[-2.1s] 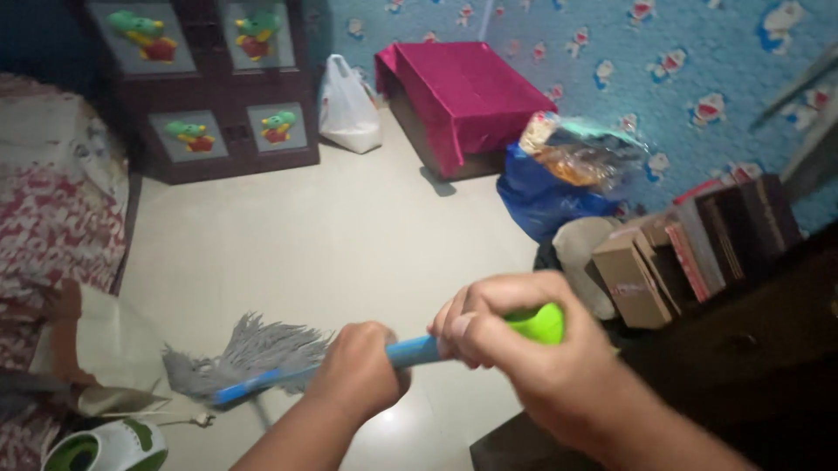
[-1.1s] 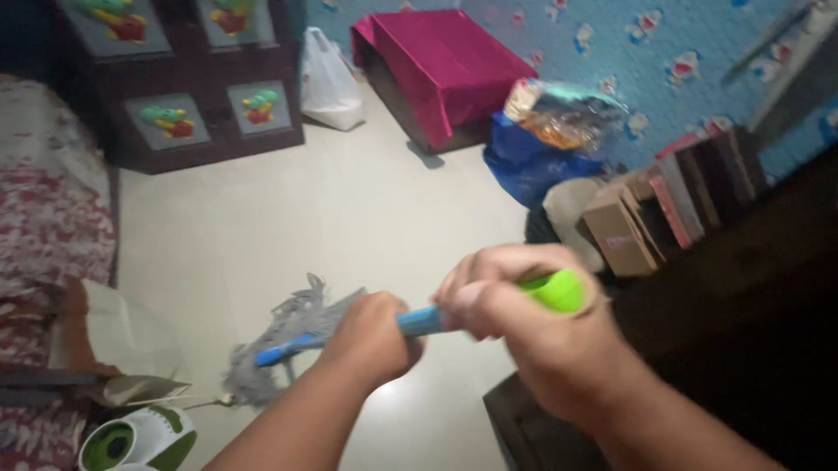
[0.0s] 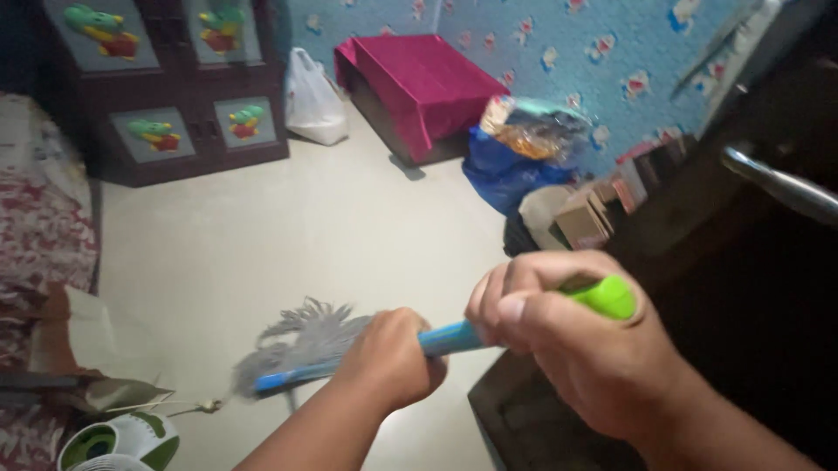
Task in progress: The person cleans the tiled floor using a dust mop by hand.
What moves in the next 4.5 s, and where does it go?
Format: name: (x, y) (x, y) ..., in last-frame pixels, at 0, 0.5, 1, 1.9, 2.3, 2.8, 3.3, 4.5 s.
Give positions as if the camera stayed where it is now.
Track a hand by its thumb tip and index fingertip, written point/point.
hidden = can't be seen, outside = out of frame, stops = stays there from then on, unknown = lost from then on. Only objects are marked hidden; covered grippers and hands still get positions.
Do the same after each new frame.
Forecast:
grey string mop with blue handle: (327, 368) (447, 379) outside outside outside outside outside outside
left hand: (428, 353)/(420, 362) (506, 378)/(489, 380) (516, 434)/(506, 441) (532, 463)/(517, 458) outside outside outside outside
right hand: (502, 307)/(529, 345) (610, 436)/(650, 466) outside outside outside outside outside unknown

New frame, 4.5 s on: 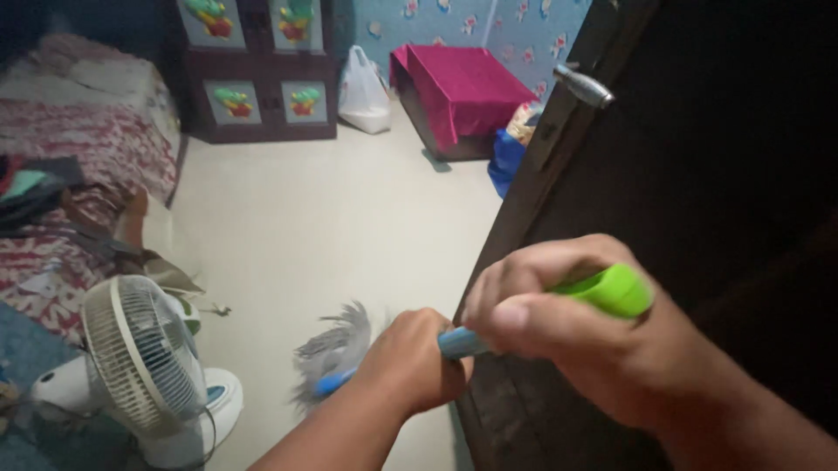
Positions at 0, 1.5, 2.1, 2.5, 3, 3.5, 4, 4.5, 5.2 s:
grey string mop with blue handle: (348, 378) outside outside outside outside outside outside outside outside
left hand: (457, 360)/(444, 366) (453, 430)/(447, 440) outside/(463, 424) outside outside outside outside outside outside
right hand: (500, 316)/(517, 356) outside outside outside outside outside outside unknown

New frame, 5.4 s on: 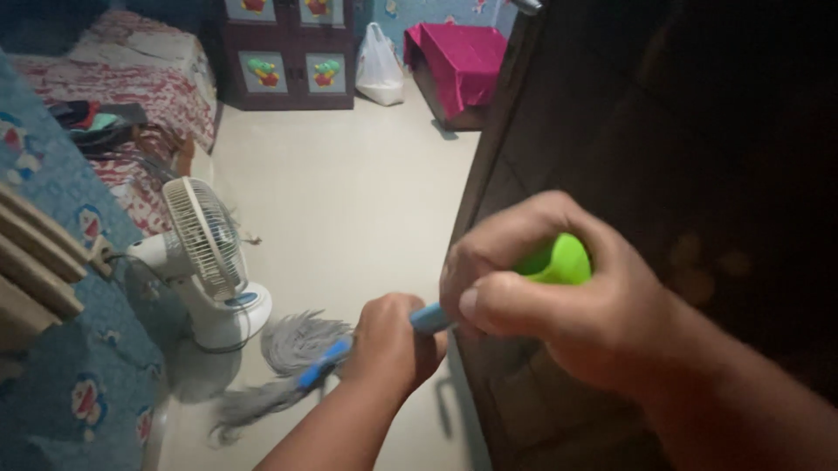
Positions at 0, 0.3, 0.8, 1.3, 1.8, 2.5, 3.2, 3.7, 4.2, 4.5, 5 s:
grey string mop with blue handle: (340, 352) (383, 334) (329, 375) (350, 369) (354, 357) (452, 350) (435, 305) (370, 232) (341, 206) (338, 158) (338, 135)
left hand: (435, 331)/(427, 338) (483, 331)/(484, 333) (445, 376)/(433, 370) (455, 382)/(444, 368) (458, 374)/(446, 373) (533, 378)/(529, 374) (504, 351)/(494, 347) (400, 281)/(396, 274) (379, 250)/(374, 241) (352, 221)/(345, 197) (342, 180)/(336, 170)
right hand: (477, 319)/(496, 344) (427, 372)/(465, 394) (477, 332)/(501, 375) (424, 364)/(461, 408) (476, 320)/(490, 359) (532, 367)/(573, 402) (559, 313)/(574, 345) (388, 258)/(380, 249) (389, 220)/(390, 221) (377, 183)/(377, 186) (387, 144)/(394, 147)

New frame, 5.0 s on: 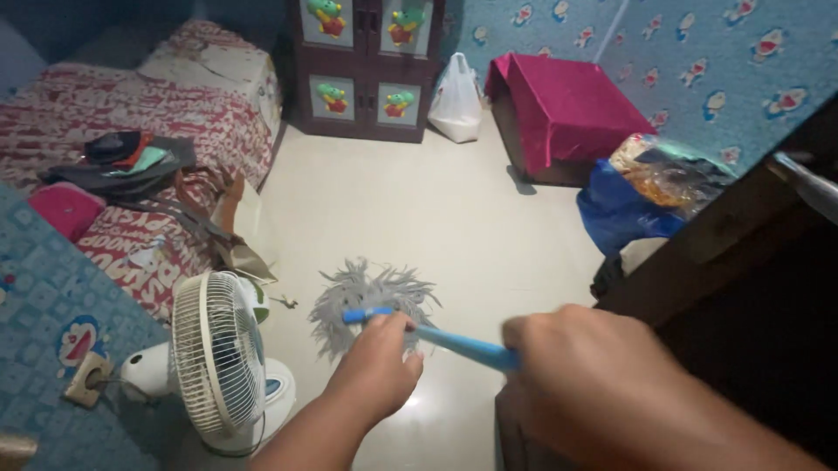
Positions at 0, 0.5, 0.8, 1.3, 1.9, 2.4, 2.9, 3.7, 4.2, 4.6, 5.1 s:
grey string mop with blue handle: (432, 336) (417, 273) (420, 279) (430, 251) (384, 161) (354, 121) (376, 87) (398, 97) (405, 75) (400, 71) (385, 72)
left hand: (420, 358)/(410, 330) (434, 326)/(420, 306) (438, 312)/(426, 295) (428, 287)/(415, 269) (371, 207)/(363, 200) (344, 169)/(338, 165) (362, 132)/(353, 130) (379, 105)/(372, 103) (364, 108)/(357, 108) (376, 101)/(368, 100) (383, 104)/(376, 104)
right hand: (527, 387)/(534, 382) (487, 334)/(494, 325) (496, 314)/(494, 309) (488, 293)/(490, 287) (444, 186)/(442, 191) (401, 140)/(400, 144) (417, 79)/(418, 83) (444, 93)/(437, 98) (437, 71)/(430, 75) (435, 80)/(425, 84) (406, 92)/(406, 89)

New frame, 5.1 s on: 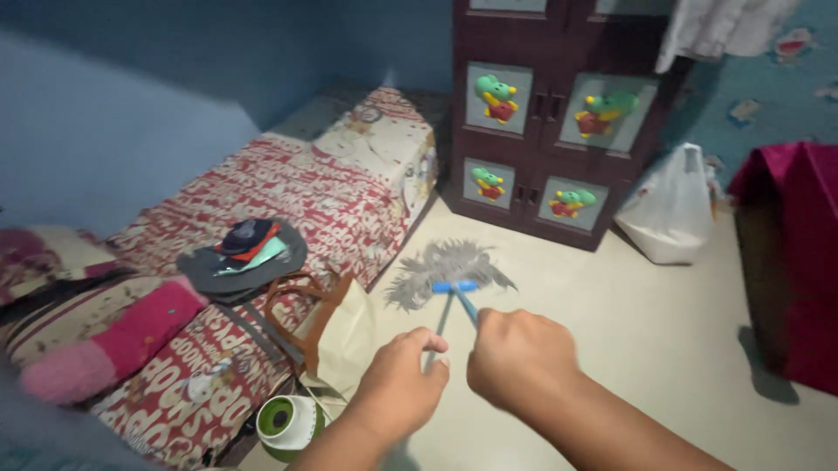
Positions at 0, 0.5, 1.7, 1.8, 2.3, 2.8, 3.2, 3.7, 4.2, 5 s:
grey string mop with blue handle: (465, 305) (450, 296) (478, 235) (481, 233) (503, 247) (553, 238) (553, 243) (595, 219) (594, 235) (587, 241)
left hand: (443, 362)/(439, 347) (436, 326)/(435, 306) (442, 293)/(450, 263) (447, 291)/(456, 259) (494, 308)/(503, 273) (537, 296)/(537, 257) (540, 300)/(535, 276) (536, 292)/(527, 272) (566, 289)/(550, 246) (560, 316)/(566, 258)
right hand: (490, 354)/(497, 340) (497, 342)/(497, 333) (534, 277)/(534, 275) (560, 258)/(554, 257) (534, 292)/(535, 288) (602, 249)/(615, 244) (612, 284)/(609, 274) (670, 209)/(675, 203) (672, 252)/(671, 245) (625, 281)/(627, 279)

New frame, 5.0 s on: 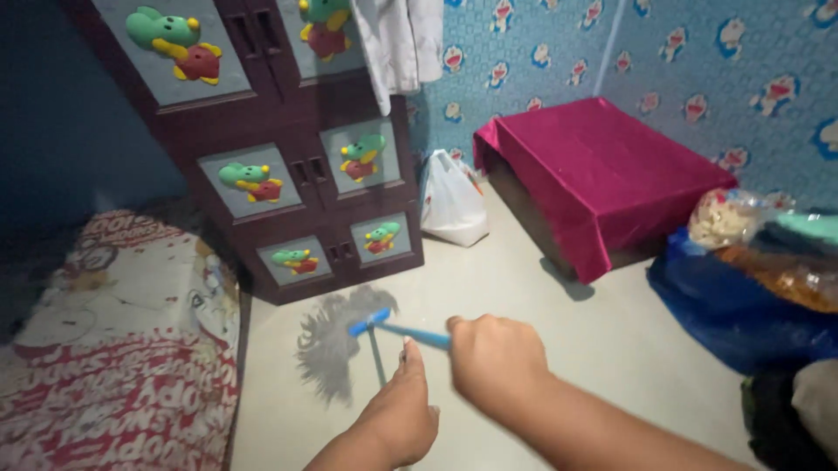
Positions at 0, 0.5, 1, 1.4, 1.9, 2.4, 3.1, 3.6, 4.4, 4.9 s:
grey string mop with blue handle: (411, 334) (351, 416) (366, 359) (412, 338) (424, 335) (374, 402) (415, 334) (409, 349) (433, 337) (489, 328)
left hand: (433, 409)/(401, 343) (381, 440)/(344, 371) (382, 413)/(338, 347) (448, 340)/(408, 308) (419, 413)/(386, 363) (381, 433)/(360, 375) (387, 445)/(369, 398) (381, 443)/(376, 403) (406, 433)/(405, 402) (449, 374)/(444, 348)
right hand: (465, 354)/(465, 347) (403, 443)/(411, 427) (434, 373)/(435, 369) (450, 355)/(465, 352) (473, 373)/(472, 362) (439, 426)/(438, 411) (497, 348)/(496, 332) (484, 390)/(482, 376) (513, 368)/(514, 368) (574, 315)/(580, 310)

